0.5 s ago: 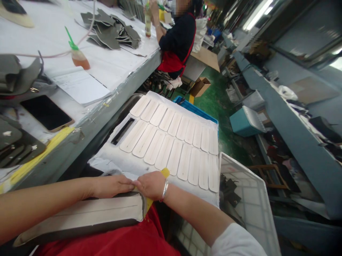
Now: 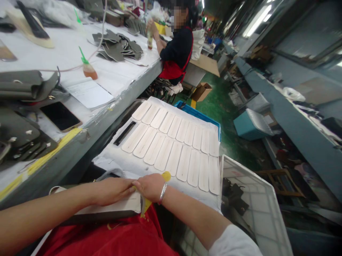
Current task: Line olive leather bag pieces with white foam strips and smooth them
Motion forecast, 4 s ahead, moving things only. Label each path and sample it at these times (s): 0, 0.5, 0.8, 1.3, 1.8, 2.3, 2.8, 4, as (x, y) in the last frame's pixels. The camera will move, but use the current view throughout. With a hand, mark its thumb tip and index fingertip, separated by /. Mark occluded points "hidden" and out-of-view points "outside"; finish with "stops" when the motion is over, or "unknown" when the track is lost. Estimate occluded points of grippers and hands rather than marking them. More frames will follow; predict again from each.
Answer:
olive leather bag with white lining: (99, 209) (90, 205) (83, 203) (83, 205) (84, 202) (84, 198) (83, 195) (77, 199)
yellow plastic scraper tool: (152, 193) (154, 215) (149, 237) (148, 229) (148, 220) (145, 215) (134, 208) (153, 182)
right hand: (133, 183)/(139, 187) (156, 203)/(150, 214) (151, 243)/(150, 236) (143, 224)/(141, 213) (138, 214)/(135, 215) (137, 207)/(134, 209) (134, 204)/(129, 204) (149, 175)/(147, 172)

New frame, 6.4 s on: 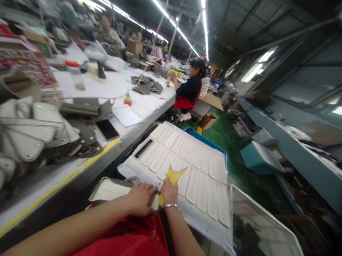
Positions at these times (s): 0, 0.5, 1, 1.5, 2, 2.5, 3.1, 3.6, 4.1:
olive leather bag with white lining: (120, 193) (128, 196) (124, 193) (125, 192) (127, 193) (128, 190) (122, 198) (126, 203) (130, 200)
yellow plastic scraper tool: (171, 181) (135, 179) (116, 171) (109, 174) (111, 173) (118, 179) (135, 191) (110, 252) (103, 236)
left hand: (153, 213)/(158, 190) (92, 172)/(105, 173) (89, 173)/(109, 176) (89, 177)/(107, 177) (92, 187)/(97, 188) unknown
right hand: (166, 173)/(165, 177) (130, 180)/(135, 177) (104, 163)/(112, 166) (92, 170)/(103, 170) (91, 174)/(102, 172) (104, 172)/(111, 176) (134, 181)/(135, 190) (108, 230)/(111, 226) (103, 216)/(106, 215)

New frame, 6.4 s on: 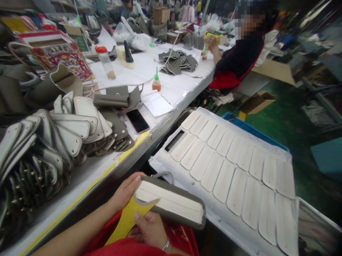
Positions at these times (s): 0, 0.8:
left hand: (140, 177)/(146, 177) (163, 186)/(156, 182)

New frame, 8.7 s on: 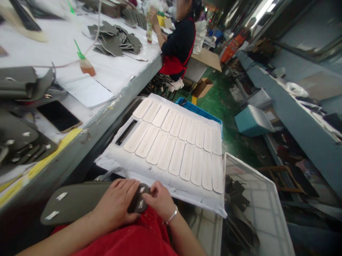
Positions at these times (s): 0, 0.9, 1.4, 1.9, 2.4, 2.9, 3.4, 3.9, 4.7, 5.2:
olive leather bag with white lining: (103, 178) (74, 184) (67, 180) (74, 179) (74, 180) (76, 181) (96, 183) (97, 183) (93, 222) (95, 219)
olive leather base panel with white tabs: (91, 201) (99, 204) (90, 202) (97, 202) (99, 202) (98, 201) (95, 204) (90, 205) (92, 207) (96, 203)
left hand: (138, 210)/(143, 185) (45, 200)/(41, 209) (44, 196)/(39, 209) (38, 195)/(35, 208) (47, 195)/(41, 209) (47, 198)/(52, 184) (85, 223)/(99, 185) (87, 219)/(96, 188) (65, 202)/(79, 187) (59, 203)/(74, 185)
right hand: (146, 196)/(153, 194) (136, 193)/(146, 195) unknown

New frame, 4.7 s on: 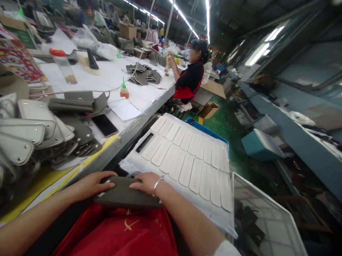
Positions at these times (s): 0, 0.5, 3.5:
right hand: (130, 187)/(134, 182) (157, 198)/(158, 186) unknown

